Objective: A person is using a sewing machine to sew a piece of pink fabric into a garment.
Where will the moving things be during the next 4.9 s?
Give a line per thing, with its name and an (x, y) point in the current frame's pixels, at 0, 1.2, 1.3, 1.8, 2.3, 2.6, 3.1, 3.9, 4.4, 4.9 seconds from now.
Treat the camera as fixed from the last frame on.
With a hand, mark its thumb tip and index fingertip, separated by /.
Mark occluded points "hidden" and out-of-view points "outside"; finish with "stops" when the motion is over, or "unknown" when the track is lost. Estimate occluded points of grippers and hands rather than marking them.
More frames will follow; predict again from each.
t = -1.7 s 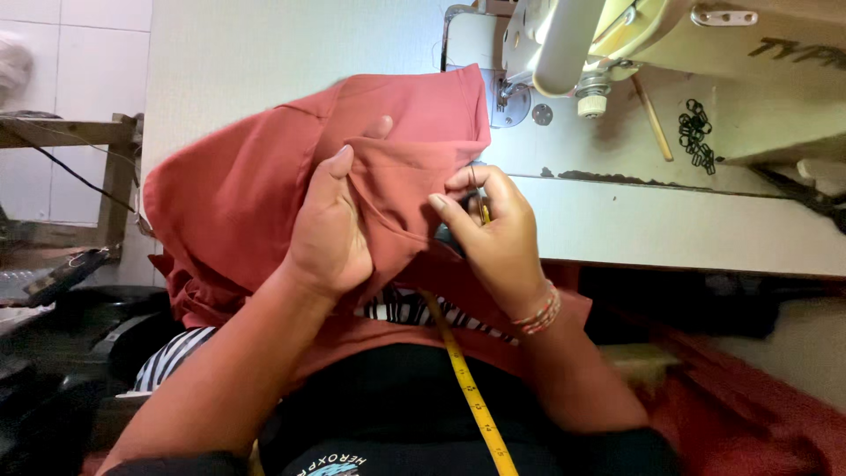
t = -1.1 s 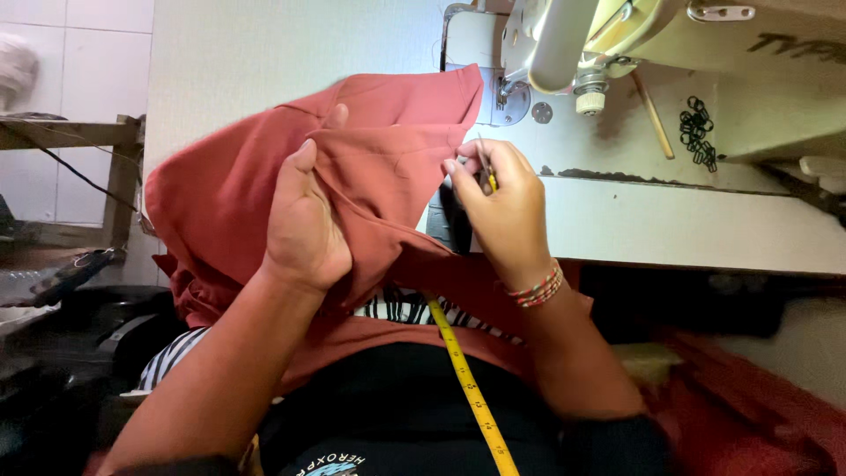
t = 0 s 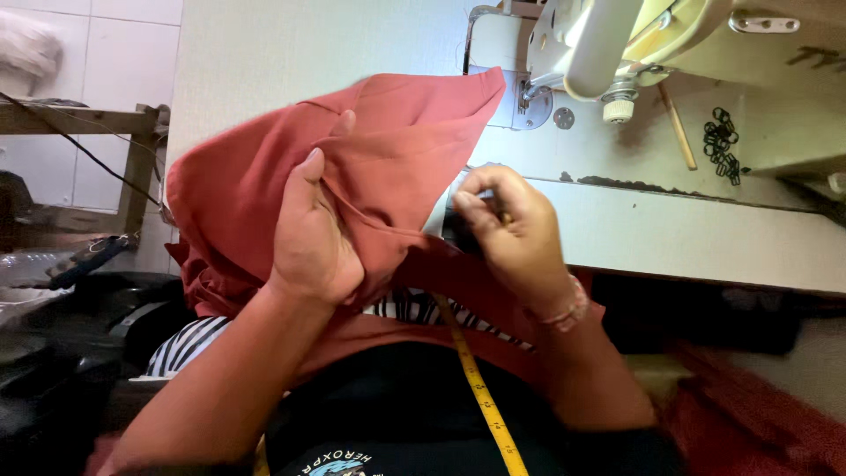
pink fabric garment: (324, 198) (322, 225) (321, 225) (328, 228) stops
yellow thread snips: (504, 216) (554, 196) (548, 198) (507, 214) (500, 214) (511, 211) (513, 219) (496, 211) (518, 213) (502, 234)
left hand: (322, 151)/(350, 110) (471, 193)/(490, 173) (462, 196)/(481, 183) (479, 199)/(494, 196) (483, 217)/(497, 211) (484, 215)/(501, 201) (468, 230)/(471, 220) (478, 212)/(474, 204) (487, 228)/(490, 222) (479, 251)/(468, 241)
right hand: (460, 198)/(466, 203) (504, 191)/(522, 143) (511, 183)/(523, 153) (513, 222)/(496, 227) (506, 219)/(495, 224) (516, 216)/(503, 220) (522, 229)/(504, 229) (499, 221)/(489, 215) (526, 225)/(509, 229) (507, 246)/(509, 246)

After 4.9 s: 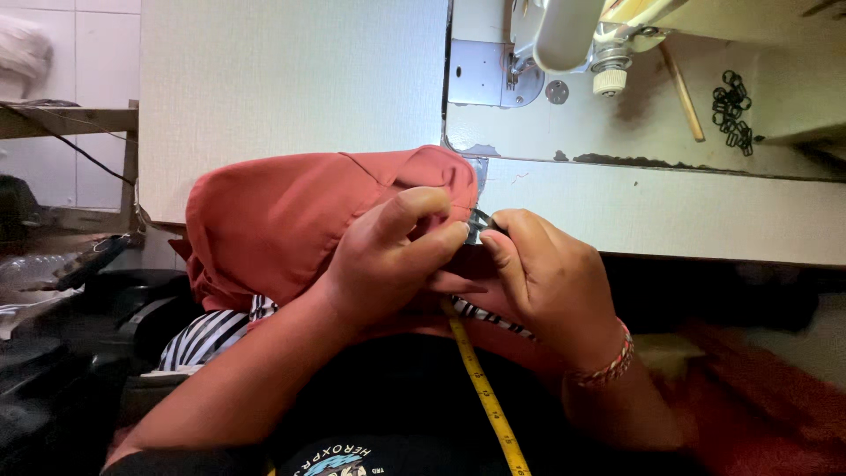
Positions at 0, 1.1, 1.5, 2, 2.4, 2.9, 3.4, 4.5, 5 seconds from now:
pink fabric garment: (304, 222) (306, 223) (307, 225) (308, 225) (293, 236) (355, 244) (340, 330) (170, 324) (204, 303)
yellow thread snips: (482, 222) (595, 202) (569, 218) (492, 224) (581, 185) (628, 174) stops
left hand: (463, 240)/(452, 230) (471, 242)/(465, 240) (472, 243)/(471, 247) (486, 264)/(470, 243) (415, 181)/(421, 150) (298, 58)/(291, 70) (398, 238)/(448, 160) unknown
right hand: (490, 234)/(495, 234) (557, 180)/(555, 188) (537, 201)/(531, 201) (498, 235)/(494, 224) (571, 179)/(579, 151) (419, 297)/(433, 233) (442, 343)/(429, 310) outside/(345, 372) (513, 456)/(494, 438)

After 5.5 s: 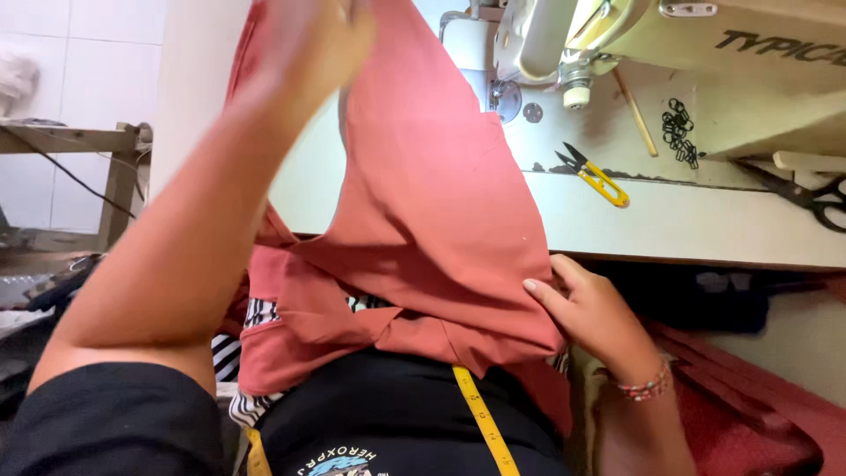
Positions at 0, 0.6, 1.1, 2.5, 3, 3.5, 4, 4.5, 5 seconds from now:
pink fabric garment: (430, 212) (407, 221) (433, 214) (415, 182) (409, 182) stops
left hand: (363, 32)/(362, 30) (444, 128)/(463, 78) (444, 129)/(464, 91) (462, 114)/(454, 117) (462, 112)/(459, 116) (461, 111)/(463, 116) (454, 101)/(464, 113) (453, 105)/(467, 109) (454, 106)/(469, 105)
right hand: (531, 284)/(539, 285) (454, 185)/(461, 136) (507, 158)/(519, 120) (476, 130)/(483, 126) (477, 122)/(483, 120) (480, 117)/(472, 102) (491, 112)/(476, 117) (467, 119)/(470, 120) (472, 114)/(474, 115)

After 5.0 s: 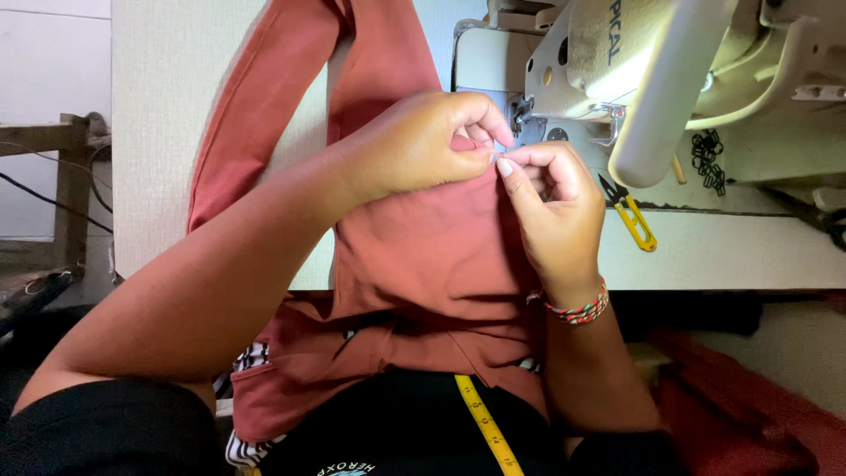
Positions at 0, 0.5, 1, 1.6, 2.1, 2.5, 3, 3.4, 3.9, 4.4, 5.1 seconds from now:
pink fabric garment: (430, 231) (430, 234) (427, 233) (433, 235) (433, 233) (432, 232) (431, 235) (418, 235) stops
yellow thread snips: (631, 216) hidden hidden (627, 206) (519, 189) (524, 177) (571, 191) (608, 202) stops
left hand: (484, 153)/(501, 152) (478, 146)/(503, 155) (470, 155)/(499, 164) (481, 162)/(496, 165) (498, 166)/(503, 159) (493, 163)/(500, 158) (489, 160)/(504, 149) (480, 154)/(489, 158) (462, 147)/(483, 160) (476, 150)/(492, 150) (478, 144)/(499, 140)
right hand: (505, 162)/(507, 163) (534, 198)/(539, 201) (543, 174)/(545, 176) (650, 216)/(644, 202) (534, 196)/(511, 205) (539, 177)/(520, 196) (556, 177)/(560, 155) (502, 165)/(504, 164) (497, 175)/(491, 154) (494, 164)/(495, 160) (495, 173)/(493, 161)

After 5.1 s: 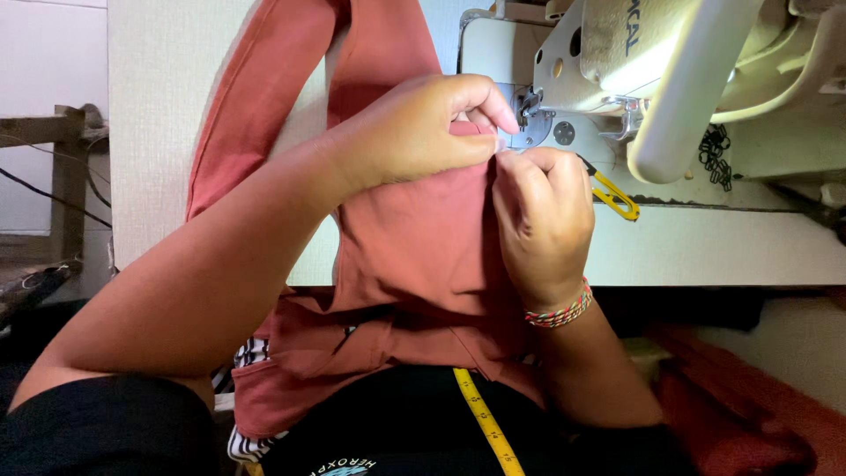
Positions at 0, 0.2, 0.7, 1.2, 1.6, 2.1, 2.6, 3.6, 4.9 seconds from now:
pink fabric garment: (423, 231) (425, 233) (440, 237) (466, 256) (475, 261) stops
left hand: (487, 138)/(508, 133) (484, 134)/(510, 136) (485, 131)/(519, 130) (498, 146)/(499, 170) (504, 160)/(512, 160) (502, 182)/(525, 152) (502, 200)/(517, 152) (502, 200)/(508, 163) (510, 222)/(520, 187)
right hand: (505, 168)/(503, 156) (498, 175)/(502, 152) (538, 212)/(532, 198) (543, 210)/(537, 195) (537, 218)/(536, 198) (548, 221)/(552, 194) (548, 222)/(543, 184) (529, 199)/(539, 188) (556, 207)/(549, 190)

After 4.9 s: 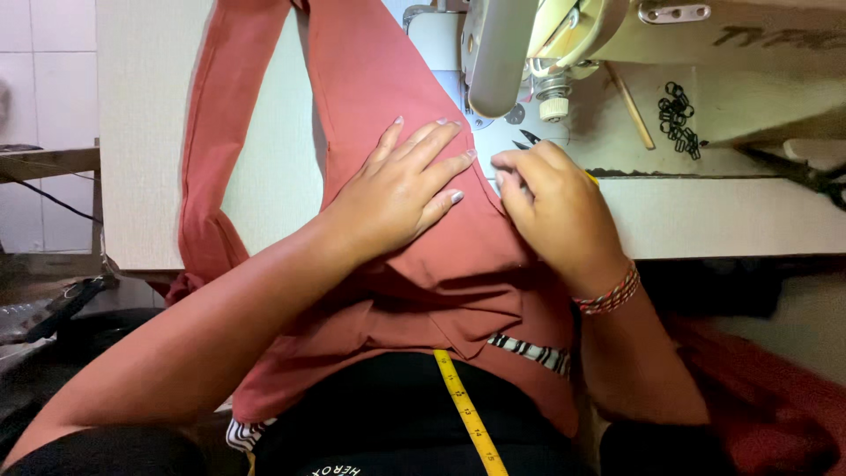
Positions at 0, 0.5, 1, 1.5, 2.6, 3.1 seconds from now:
pink fabric garment: (430, 238) (428, 228) (367, 193) (361, 192) (355, 199) (364, 204)
left hand: (458, 195)/(468, 162) (457, 189)/(468, 157) (446, 228)/(450, 183) (445, 225)/(447, 186) (440, 223)/(439, 190) (442, 223)/(448, 183)
right hand: (501, 178)/(493, 162) (495, 145)/(489, 137) (467, 154)/(468, 145) (433, 128)/(418, 115) (436, 129)/(418, 103) (449, 136)/(440, 119)

